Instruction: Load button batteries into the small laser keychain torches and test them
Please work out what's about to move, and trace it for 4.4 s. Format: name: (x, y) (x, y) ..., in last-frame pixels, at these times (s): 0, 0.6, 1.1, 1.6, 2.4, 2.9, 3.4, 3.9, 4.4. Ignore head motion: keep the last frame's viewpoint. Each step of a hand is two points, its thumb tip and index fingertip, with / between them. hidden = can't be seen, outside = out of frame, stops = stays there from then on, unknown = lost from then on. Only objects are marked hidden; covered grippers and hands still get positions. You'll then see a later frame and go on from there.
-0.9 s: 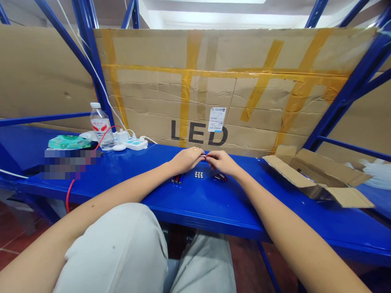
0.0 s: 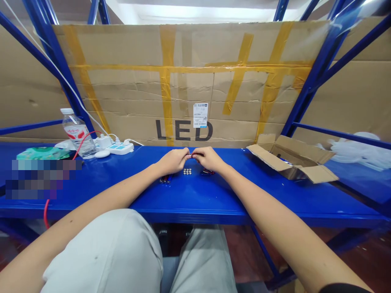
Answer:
left hand: (189, 156)/(189, 158) (189, 151)/(186, 160) (189, 148)/(187, 156) (187, 160)/(186, 163) (186, 160)/(187, 159) (187, 165)/(187, 167) stops
right hand: (194, 156)/(192, 161) (192, 155)/(187, 157) (194, 152)/(187, 154) (196, 156)/(194, 160) (196, 155)/(195, 156) (193, 158)/(193, 160) stops

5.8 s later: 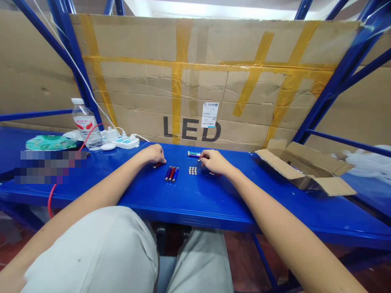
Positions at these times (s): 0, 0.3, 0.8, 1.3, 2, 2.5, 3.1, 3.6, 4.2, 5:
red laser torch body: (158, 165) (159, 165) (161, 168) (161, 173) (164, 174) stops
red carabiner clip: hidden hidden hidden hidden hidden hidden (196, 157) (193, 155) (192, 153) (207, 149)
left hand: (165, 163)/(163, 161) (161, 162)/(163, 162) (163, 164)/(164, 165) (164, 169)/(163, 168) (165, 170)/(165, 169) (166, 170)/(165, 170) (185, 154)/(185, 153) (192, 158)/(192, 157) (188, 156)/(190, 153) (178, 152)/(177, 148)
right hand: (202, 159)/(200, 162) (202, 158)/(200, 162) (202, 158)/(201, 162) (202, 158)/(201, 163) (201, 159)/(200, 163) (201, 160)/(200, 163) (197, 157)/(196, 161) (192, 159)/(192, 162) (191, 157)/(186, 155) (207, 152)/(205, 151)

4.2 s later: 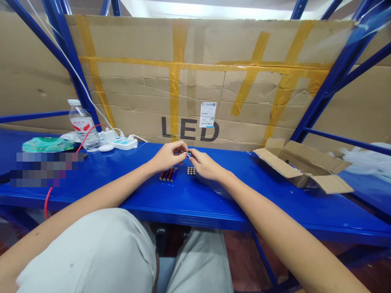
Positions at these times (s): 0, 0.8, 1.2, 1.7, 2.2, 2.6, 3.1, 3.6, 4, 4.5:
red carabiner clip: (190, 153) (205, 149) (224, 169) (227, 173) (226, 174) (222, 170) (219, 169) stops
left hand: (186, 156)/(188, 153) (176, 152)/(175, 148) (165, 157)/(165, 158) (165, 158)/(164, 160) (165, 158)/(165, 161) (166, 158)/(166, 162) (166, 159)/(167, 163) (164, 164)/(165, 168) (165, 165)/(166, 168) (177, 152)/(180, 154)
right hand: (189, 157)/(184, 156) (205, 152)/(203, 151) (222, 167)/(225, 171) (225, 172)/(230, 176) (228, 174)/(225, 174) (226, 168)/(222, 169) (222, 167)/(218, 169) (219, 165)/(217, 165) (217, 165)/(216, 165) (209, 157)/(204, 157)

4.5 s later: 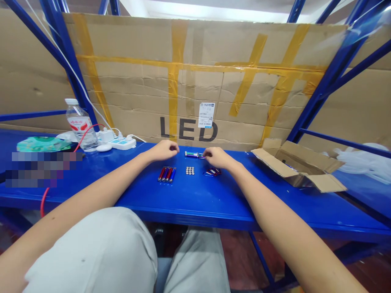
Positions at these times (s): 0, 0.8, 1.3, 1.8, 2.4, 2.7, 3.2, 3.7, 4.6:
left hand: (176, 153)/(179, 154) (193, 158)/(192, 159) (186, 156)/(186, 157) (185, 161)/(184, 162) (189, 161)/(191, 165) (183, 158)/(185, 158) (169, 165)/(171, 165) (170, 165)/(173, 165) (182, 159)/(185, 161)
right hand: (208, 157)/(203, 158) (195, 161)/(193, 160) (190, 156)/(188, 157) (196, 158)/(195, 159) stops

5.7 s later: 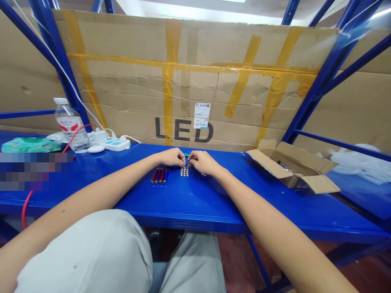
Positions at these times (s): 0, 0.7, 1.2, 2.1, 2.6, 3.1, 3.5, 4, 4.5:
dark laser torch body: hidden hidden hidden hidden hidden (138, 168) (143, 173) (147, 177) (148, 176)
left hand: (182, 165)/(184, 167) (182, 164)/(184, 166) (178, 163)/(180, 166) (183, 165)/(185, 167) (170, 152)/(174, 149) (149, 165)/(148, 165) (154, 171)/(152, 168) (153, 173)/(153, 171) (155, 174)/(154, 171)

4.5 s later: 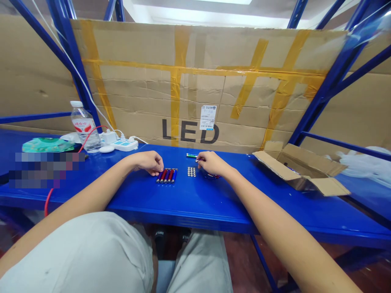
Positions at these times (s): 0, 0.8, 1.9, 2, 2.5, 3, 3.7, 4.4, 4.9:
dark carabiner clip: hidden (192, 157) (192, 152) (193, 152) (221, 165) (227, 169) (223, 171) stops
left hand: (164, 173)/(162, 171) (191, 156)/(190, 158) (193, 158)/(193, 157) (193, 158)/(193, 157) (168, 149)/(168, 149) (161, 155)/(162, 156) (161, 160)/(162, 161) (162, 165)/(161, 169) (162, 166)/(162, 170)
right hand: (201, 162)/(196, 163) (191, 160)/(189, 164) (193, 154)/(188, 153) (192, 154)/(189, 153) (223, 165)/(222, 167) (231, 168)/(225, 166) (227, 170)/(223, 171) (227, 167)/(220, 166) (227, 167)/(219, 165)

